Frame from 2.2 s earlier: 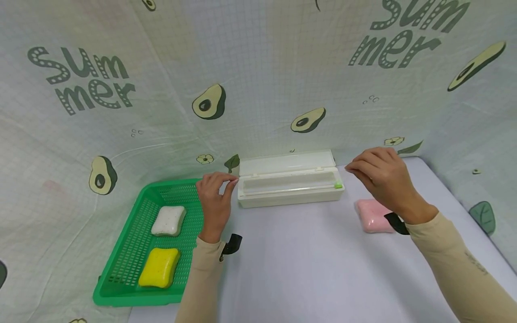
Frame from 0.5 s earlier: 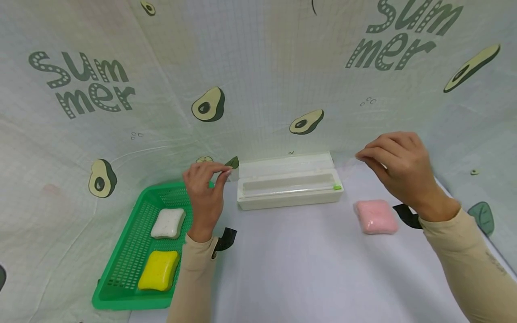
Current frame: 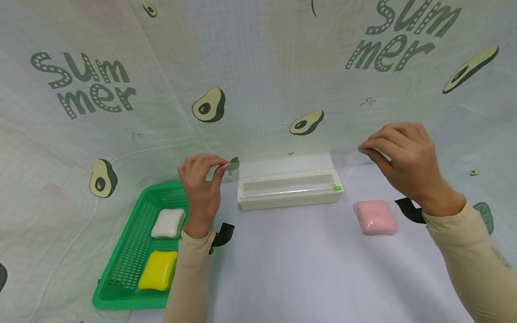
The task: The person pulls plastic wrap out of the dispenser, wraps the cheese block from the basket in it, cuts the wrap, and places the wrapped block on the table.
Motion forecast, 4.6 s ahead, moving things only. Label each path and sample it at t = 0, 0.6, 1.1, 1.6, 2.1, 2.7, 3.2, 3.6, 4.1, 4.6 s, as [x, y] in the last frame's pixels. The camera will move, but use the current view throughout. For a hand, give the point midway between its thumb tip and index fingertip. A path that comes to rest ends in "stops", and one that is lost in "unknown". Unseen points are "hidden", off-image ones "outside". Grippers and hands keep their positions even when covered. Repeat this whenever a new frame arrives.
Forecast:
clear plastic wrap sheet: [292, 170] [292, 166] [292, 163] [293, 159] [297, 171] [302, 227] [300, 255] stops
left hand: [227, 164] [223, 155] [219, 150] [217, 144] [215, 164] [227, 264] [254, 321] outside [259, 318] [247, 294]
right hand: [368, 145] [373, 137] [376, 128] [381, 121] [393, 143] [407, 268] outside [363, 319] [354, 306] [353, 305]

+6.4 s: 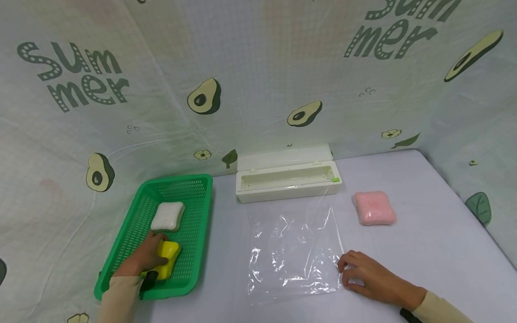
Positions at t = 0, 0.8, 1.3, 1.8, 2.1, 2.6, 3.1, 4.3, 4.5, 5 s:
yellow cheese block: [164, 259] [200, 220] [245, 232] [281, 245] [295, 254] [303, 261] [299, 260] stops
left hand: [164, 255] [198, 225] [246, 239] [285, 254] [298, 261] [309, 269] [307, 267] [261, 278] [260, 276] [258, 273]
right hand: [349, 294] [348, 291] [345, 291] [348, 292] [348, 291] [347, 291] [346, 292] [343, 267] [343, 266] [341, 271]

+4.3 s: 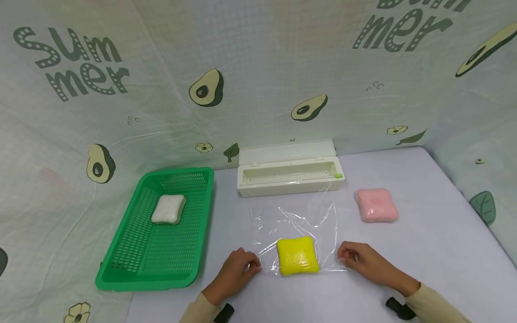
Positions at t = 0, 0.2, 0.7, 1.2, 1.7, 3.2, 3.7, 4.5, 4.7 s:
yellow cheese block: [298, 256] [298, 256] [298, 256] [298, 255] [297, 254] [297, 228] [293, 221] [293, 214] [293, 214]
clear plastic wrap sheet: [295, 236] [295, 235] [295, 236] [294, 234] [294, 232] [294, 217] [293, 214] stops
left hand: [261, 273] [260, 271] [259, 269] [300, 284] [297, 272] [292, 227] [292, 227] [294, 220] [294, 220]
right hand: [344, 264] [344, 264] [343, 269] [341, 263] [312, 275] [303, 233] [302, 225] [320, 194] [339, 181]

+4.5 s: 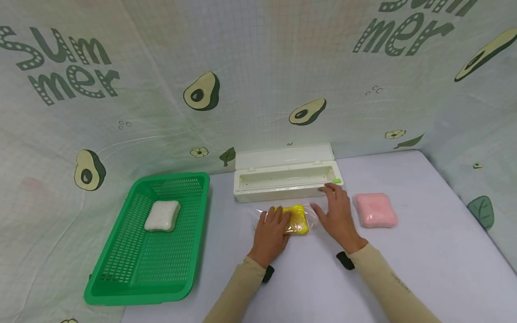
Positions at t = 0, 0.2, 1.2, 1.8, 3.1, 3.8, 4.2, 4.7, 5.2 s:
small green cutter slider: [337, 180] [337, 180] [337, 180] [339, 180] [325, 182] [289, 185] [271, 186] [249, 188] [242, 188]
left hand: [292, 226] [292, 226] [330, 190] [342, 181] [327, 182] [292, 187] [274, 188] [250, 190] [241, 189]
right hand: [319, 199] [337, 186] [338, 182] [343, 182] [339, 182] stops

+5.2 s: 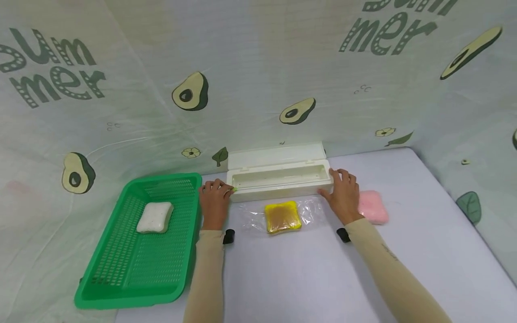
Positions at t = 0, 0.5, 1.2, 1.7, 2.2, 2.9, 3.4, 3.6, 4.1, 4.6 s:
yellow cheese block: [283, 217] [283, 217] [283, 217] [283, 217] [283, 217] [281, 219] [282, 222] [282, 225] stops
clear plastic wrap sheet: [283, 216] [283, 216] [281, 212] [281, 217] [282, 221] [281, 219] [282, 222] [282, 226] [285, 236] [281, 232]
left hand: [232, 189] [234, 189] [244, 196] [247, 218] [246, 225] [266, 224] [276, 228] [277, 228] [276, 235] [285, 251]
right hand: [329, 181] [329, 181] [323, 189] [324, 211] [327, 218] [301, 221] [287, 235] [288, 240] [302, 241] [298, 244]

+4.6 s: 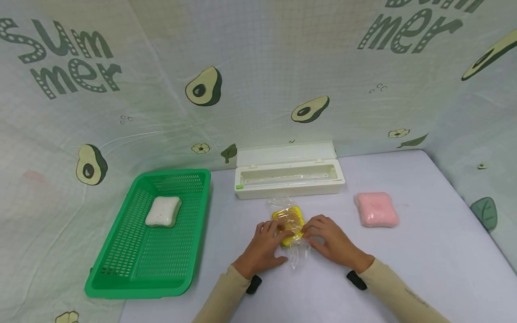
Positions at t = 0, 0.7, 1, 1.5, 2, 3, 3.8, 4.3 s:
left hand: [293, 250] [286, 235] [284, 234] [288, 234] [290, 242] [289, 235] [276, 206] [280, 212]
right hand: [307, 244] [303, 230] [301, 236] [297, 241] [299, 241] [297, 234] [298, 204] [298, 211]

